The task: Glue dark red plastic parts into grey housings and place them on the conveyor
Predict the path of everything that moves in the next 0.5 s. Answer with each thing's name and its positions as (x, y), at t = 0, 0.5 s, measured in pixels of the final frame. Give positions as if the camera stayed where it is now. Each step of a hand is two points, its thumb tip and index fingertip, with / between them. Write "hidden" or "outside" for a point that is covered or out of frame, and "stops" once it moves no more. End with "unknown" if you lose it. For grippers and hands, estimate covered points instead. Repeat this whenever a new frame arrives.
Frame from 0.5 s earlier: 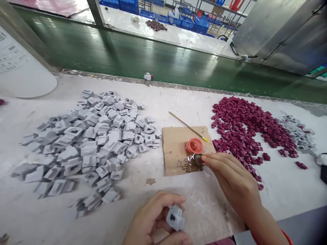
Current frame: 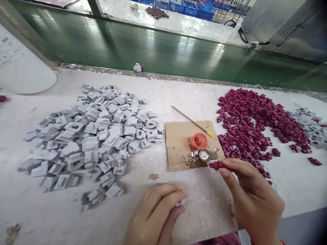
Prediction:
dark red plastic part: (216, 165) (193, 201)
left hand: (174, 204)/(186, 196) (175, 205)/(182, 214)
right hand: (221, 169)/(222, 163) (200, 203)/(200, 203)

